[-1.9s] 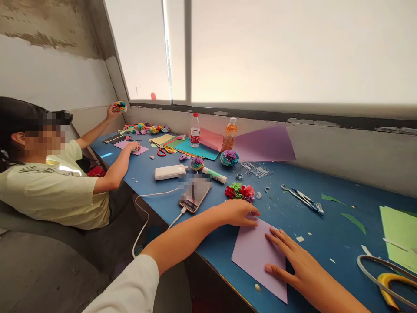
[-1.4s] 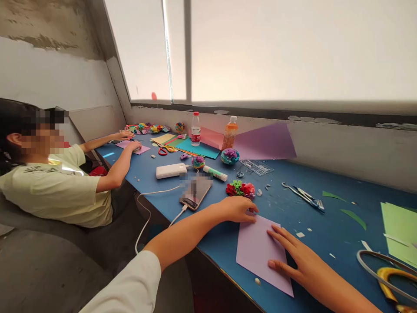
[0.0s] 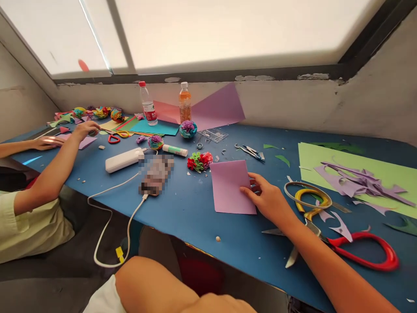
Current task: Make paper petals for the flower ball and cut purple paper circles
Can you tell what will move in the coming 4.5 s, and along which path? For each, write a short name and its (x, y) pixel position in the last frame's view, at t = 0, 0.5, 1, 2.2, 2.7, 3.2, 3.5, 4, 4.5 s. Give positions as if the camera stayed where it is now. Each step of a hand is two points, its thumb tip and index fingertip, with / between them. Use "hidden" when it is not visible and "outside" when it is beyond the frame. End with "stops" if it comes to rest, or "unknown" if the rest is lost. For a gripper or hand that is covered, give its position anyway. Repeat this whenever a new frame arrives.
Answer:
folded purple paper: (232, 187) (236, 183) (231, 190) (233, 200) stops
right hand: (241, 187)/(240, 176) (244, 182)/(243, 180) (243, 188)/(241, 188) (242, 206)/(233, 188) (240, 204)/(232, 185) (239, 206)/(231, 186) (239, 207)/(231, 186) (240, 206)/(231, 187) (243, 187)/(238, 189)

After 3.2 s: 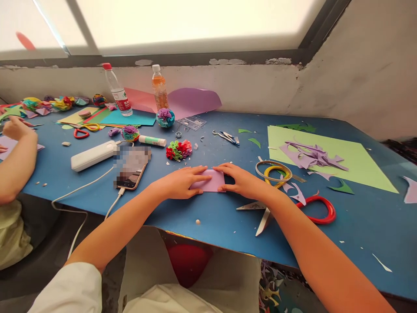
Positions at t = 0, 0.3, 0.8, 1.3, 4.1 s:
left hand: (200, 190)/(211, 178) (200, 191)/(211, 179) (206, 188)/(211, 181) (205, 187)/(215, 178) (219, 181)/(219, 167)
right hand: (217, 186)/(211, 169) (217, 187)/(210, 169) (218, 186)/(210, 170) (221, 169)/(217, 171) (215, 182)/(215, 170)

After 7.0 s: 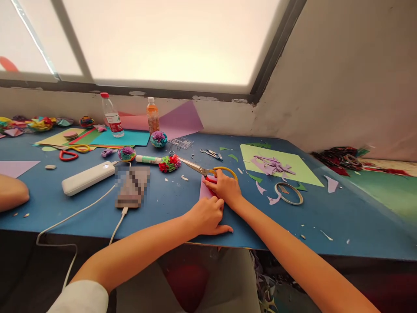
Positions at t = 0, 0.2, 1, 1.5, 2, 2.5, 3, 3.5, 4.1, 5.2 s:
folded purple paper: (208, 193) (210, 191) (217, 195) (217, 196) (212, 188) (219, 188) (211, 188) (214, 186) (202, 154) (215, 175)
large scissors with red and yellow handles: (208, 173) (209, 164) (224, 151) (202, 161) (201, 162) (186, 172) (185, 158) (227, 168) (226, 171) (222, 176)
left hand: (234, 231)/(219, 209) (234, 231)/(218, 213) (203, 191)/(211, 194) (215, 208)/(210, 196) (230, 210)/(216, 199) (228, 242)/(211, 210) (219, 217)/(214, 205) (204, 193)/(201, 174) (199, 160)/(196, 157) (212, 186)/(210, 178)
right hand: (203, 178)/(215, 174) (204, 169)/(215, 165) (217, 151)/(224, 155) (196, 164)/(206, 162) (196, 166)/(206, 164) (182, 178)/(192, 171) (179, 163)/(189, 157) (228, 162)/(231, 168) (225, 173)/(225, 166) (232, 160)/(226, 160)

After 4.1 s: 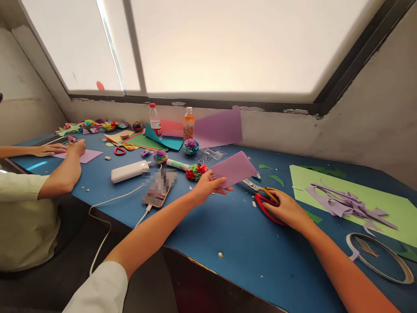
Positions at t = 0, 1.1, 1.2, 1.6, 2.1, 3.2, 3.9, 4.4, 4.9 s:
folded purple paper: (233, 170) (246, 198) (244, 195) (235, 200) (227, 214) stops
large scissors with red and yellow handles: (263, 196) (256, 201) stops
metal drawing compass: (255, 175) (255, 175) (255, 175) (255, 175) (255, 175) (229, 190) (225, 195) stops
left hand: (228, 177)/(225, 172) (239, 209)/(239, 200) (239, 207)/(238, 198) (228, 206)/(226, 189) (215, 212)/(214, 202) (233, 201)/(224, 197) (225, 205)/(221, 202) (226, 205)/(222, 203) (227, 207)/(229, 207)
right hand: (261, 198)/(262, 190) (271, 184)/(264, 183) (279, 182)/(273, 176) (273, 190)/(274, 190) (254, 176)/(259, 176) (233, 176)/(234, 175) (229, 185)/(228, 185) (231, 188)/(228, 190) (232, 190)/(230, 193)

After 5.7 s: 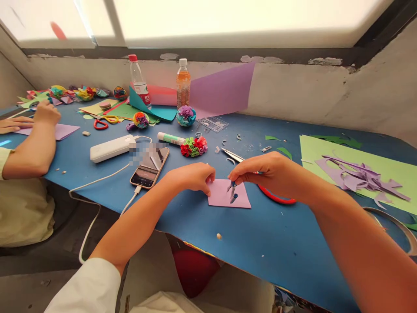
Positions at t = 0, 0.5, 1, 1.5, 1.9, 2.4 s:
metal drawing compass: (233, 190) (228, 179) (240, 186) (232, 193) (239, 184) (237, 187)
right hand: (235, 176)/(231, 185) (232, 154)/(234, 162) (249, 175)/(266, 186) (236, 176)/(254, 189) (239, 164)/(245, 175) (232, 177)/(229, 179)

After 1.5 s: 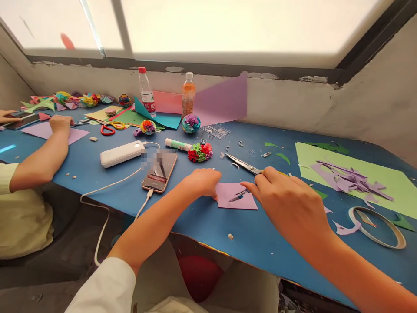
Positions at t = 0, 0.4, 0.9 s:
metal drawing compass: (239, 195) (246, 186) (246, 189)
right hand: (247, 179)/(263, 190) (249, 168)/(252, 178) (246, 179)/(239, 181)

